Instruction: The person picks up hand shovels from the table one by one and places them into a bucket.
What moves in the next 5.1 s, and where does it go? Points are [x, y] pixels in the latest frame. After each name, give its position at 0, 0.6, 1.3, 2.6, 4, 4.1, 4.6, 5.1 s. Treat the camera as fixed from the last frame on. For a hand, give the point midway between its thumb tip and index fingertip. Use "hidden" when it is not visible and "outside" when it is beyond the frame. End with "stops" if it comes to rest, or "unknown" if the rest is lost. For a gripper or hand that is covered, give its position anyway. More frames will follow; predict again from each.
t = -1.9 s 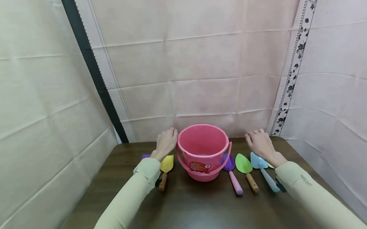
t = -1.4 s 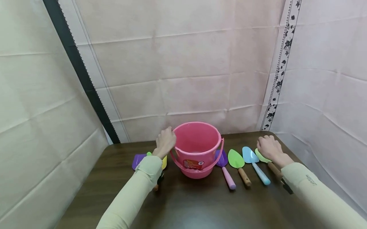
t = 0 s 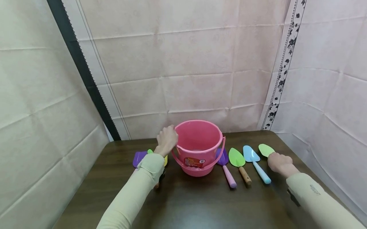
pale green shovel with wooden handle: [272, 156] [265, 144] [260, 126] [239, 117] [211, 131] [210, 133] [205, 138] [203, 143]
right hand: [272, 162] [266, 149] [260, 130] [239, 121] [211, 134] [211, 135] [205, 138] [203, 142]

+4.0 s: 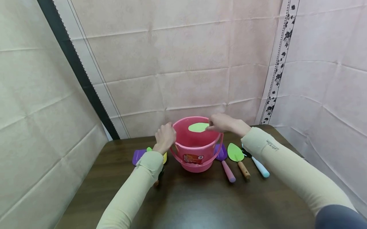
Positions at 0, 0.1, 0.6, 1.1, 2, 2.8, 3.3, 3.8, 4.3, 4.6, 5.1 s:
pale green shovel with wooden handle: [208, 127] [207, 129] [203, 134] [200, 139] [198, 144] [199, 145] stops
light blue shovel: [255, 160] [255, 160] [255, 160] [255, 160] [255, 160] [255, 160] [255, 160] [255, 160] [255, 160] [255, 160] [244, 148]
right hand: [209, 131] [208, 131] [203, 135] [200, 138] [199, 142] [201, 143] [201, 136] [231, 121] [252, 150] [252, 159] [254, 160]

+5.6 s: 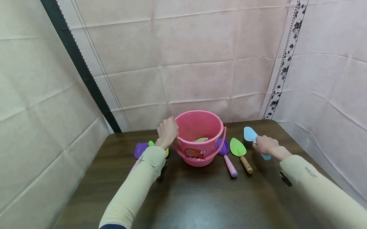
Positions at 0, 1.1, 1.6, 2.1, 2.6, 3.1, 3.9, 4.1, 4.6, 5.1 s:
light blue shovel: [256, 141] [247, 125] [239, 120] [230, 118] [220, 120] [209, 127] [203, 133] [202, 135] [202, 137] [200, 138]
right hand: [256, 146] [246, 127] [239, 122] [231, 119] [220, 121] [210, 128] [201, 134] [200, 134] [202, 135] [201, 137]

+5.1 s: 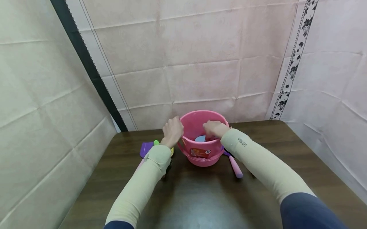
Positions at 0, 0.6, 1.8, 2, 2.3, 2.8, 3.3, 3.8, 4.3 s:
bright green shovel with wooden handle: [247, 160] [247, 160] [247, 160] [245, 155] [245, 153] [240, 128] [220, 113] [206, 120] [204, 124]
right hand: [206, 137] [205, 125] [247, 161] [248, 164] [248, 159] [245, 132] [227, 118] [213, 123] [210, 129]

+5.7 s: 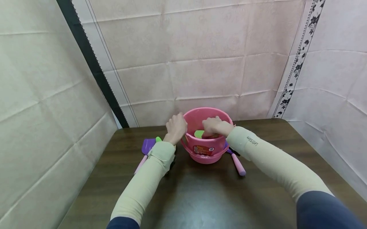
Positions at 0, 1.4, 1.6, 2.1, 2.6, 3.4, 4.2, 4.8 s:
purple shovel with pink handle: [234, 156] [234, 156] [234, 156] [234, 156] [234, 156] [234, 156] [243, 151] [245, 142]
right hand: [203, 135] [203, 139] [204, 139] [202, 137] [221, 110] [232, 157] [241, 153] [243, 144]

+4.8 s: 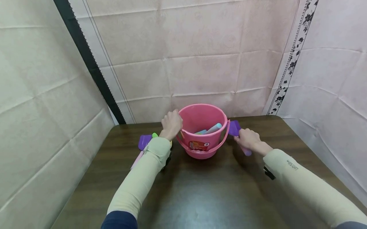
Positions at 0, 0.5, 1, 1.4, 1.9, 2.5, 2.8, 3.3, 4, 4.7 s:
purple shovel with pink handle: [239, 138] [238, 129] [238, 122] [236, 115] [231, 108] [223, 112] [219, 113] [211, 117] [205, 124] [202, 126]
right hand: [237, 140] [237, 132] [238, 124] [235, 117] [231, 111] [222, 114] [217, 115] [210, 119] [201, 124] [199, 127]

